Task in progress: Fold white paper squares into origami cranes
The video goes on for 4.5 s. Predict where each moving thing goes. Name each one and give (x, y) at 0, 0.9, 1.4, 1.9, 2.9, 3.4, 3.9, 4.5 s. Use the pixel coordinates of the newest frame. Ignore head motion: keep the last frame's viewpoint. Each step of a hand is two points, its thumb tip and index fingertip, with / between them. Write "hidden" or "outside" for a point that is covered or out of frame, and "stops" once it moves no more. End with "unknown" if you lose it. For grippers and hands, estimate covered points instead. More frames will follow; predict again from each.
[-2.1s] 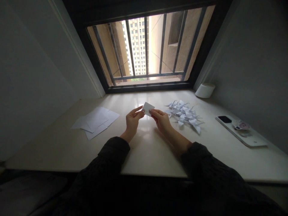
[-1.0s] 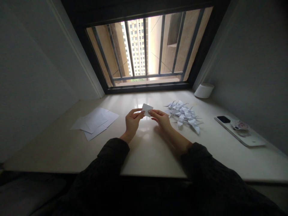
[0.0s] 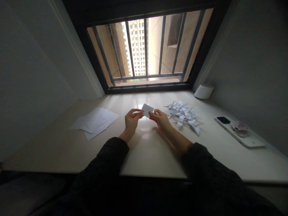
small folded white paper: (147, 110) (148, 111) (146, 111) (147, 112) (146, 113) (147, 114) (145, 115) (145, 117)
left hand: (144, 112)/(141, 111) (149, 116)/(145, 107) (147, 115)/(145, 108) (146, 115)/(145, 109) (147, 116)/(144, 110) (147, 116)/(146, 111) (149, 118)/(143, 108) (145, 114)/(144, 114)
right hand: (149, 113)/(155, 114) (152, 110)/(153, 108) (148, 114)/(150, 112) (149, 114)/(150, 114) (149, 115)/(151, 113) (149, 115)/(153, 115) (149, 115)/(151, 113) (146, 117)/(150, 121)

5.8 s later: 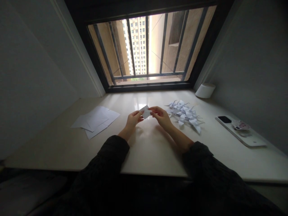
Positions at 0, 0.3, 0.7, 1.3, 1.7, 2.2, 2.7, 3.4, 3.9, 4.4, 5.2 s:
left hand: (145, 111)/(144, 112) (144, 110)/(140, 105) (145, 112)/(147, 105) (149, 117)/(149, 108) (148, 114)/(149, 111) (145, 111)/(146, 110) (145, 111)/(145, 111) (147, 112)/(145, 112) (146, 113)/(146, 112) (146, 110)/(144, 111) (145, 110)/(143, 111)

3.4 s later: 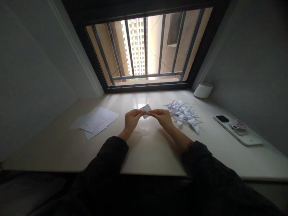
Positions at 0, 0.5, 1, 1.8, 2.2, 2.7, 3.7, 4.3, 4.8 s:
left hand: (145, 112)/(144, 112) (145, 113)/(145, 113) (144, 111)/(143, 111) (144, 111)/(142, 111) (145, 111)/(142, 112) (145, 112)/(142, 112) (146, 113)/(138, 112) (146, 113)/(138, 108) (148, 115)/(142, 110)

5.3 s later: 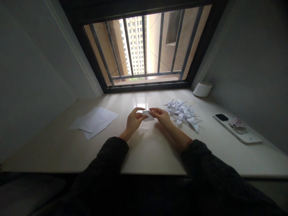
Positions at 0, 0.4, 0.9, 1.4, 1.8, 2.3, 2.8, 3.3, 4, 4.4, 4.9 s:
small folded white paper: (148, 115) (147, 115) (145, 111) (146, 109) (145, 108) (145, 107) (146, 106) (145, 107) (145, 106) (145, 107) (144, 109)
left hand: (149, 116)/(145, 111) (148, 115)/(145, 111) (145, 111)/(142, 110) (146, 113)/(145, 108) (146, 113)/(144, 108) (145, 113)/(143, 111) (144, 111)/(142, 111) (144, 112)/(142, 111) (144, 111)/(138, 110) (145, 112)/(137, 104) (146, 112)/(143, 110)

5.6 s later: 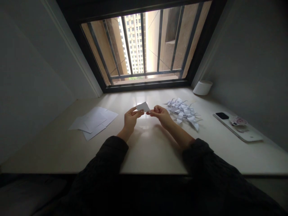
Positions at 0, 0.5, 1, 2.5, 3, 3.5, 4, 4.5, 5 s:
small folded white paper: (143, 107) (142, 111) (144, 114) (148, 108) stops
right hand: (149, 112)/(157, 112) (147, 115)/(152, 111) (145, 119)/(145, 114) (148, 110)/(147, 109) (148, 110)/(148, 110) (149, 110)/(149, 110) stops

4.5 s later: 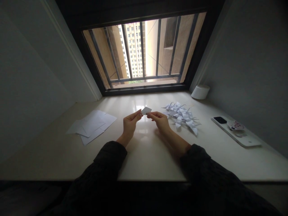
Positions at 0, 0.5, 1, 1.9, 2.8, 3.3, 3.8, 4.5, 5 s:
small folded white paper: (146, 111) (146, 110) (146, 111) (145, 112) (146, 113) (145, 116) (145, 121) (143, 117) (140, 116)
left hand: (142, 114)/(140, 110) (145, 117)/(142, 109) (142, 114)/(141, 110) (144, 116)/(141, 111) (145, 117)/(142, 110) (146, 118)/(145, 118) (148, 121)/(148, 122) (144, 116)/(144, 117) (140, 114)/(141, 116)
right hand: (148, 114)/(148, 114) (148, 113)/(149, 114) (148, 113)/(148, 114) (147, 115)/(148, 115) (147, 116)/(155, 118) (148, 117)/(147, 114) (148, 118)/(147, 117) (144, 119)/(145, 121) (143, 120)/(143, 124)

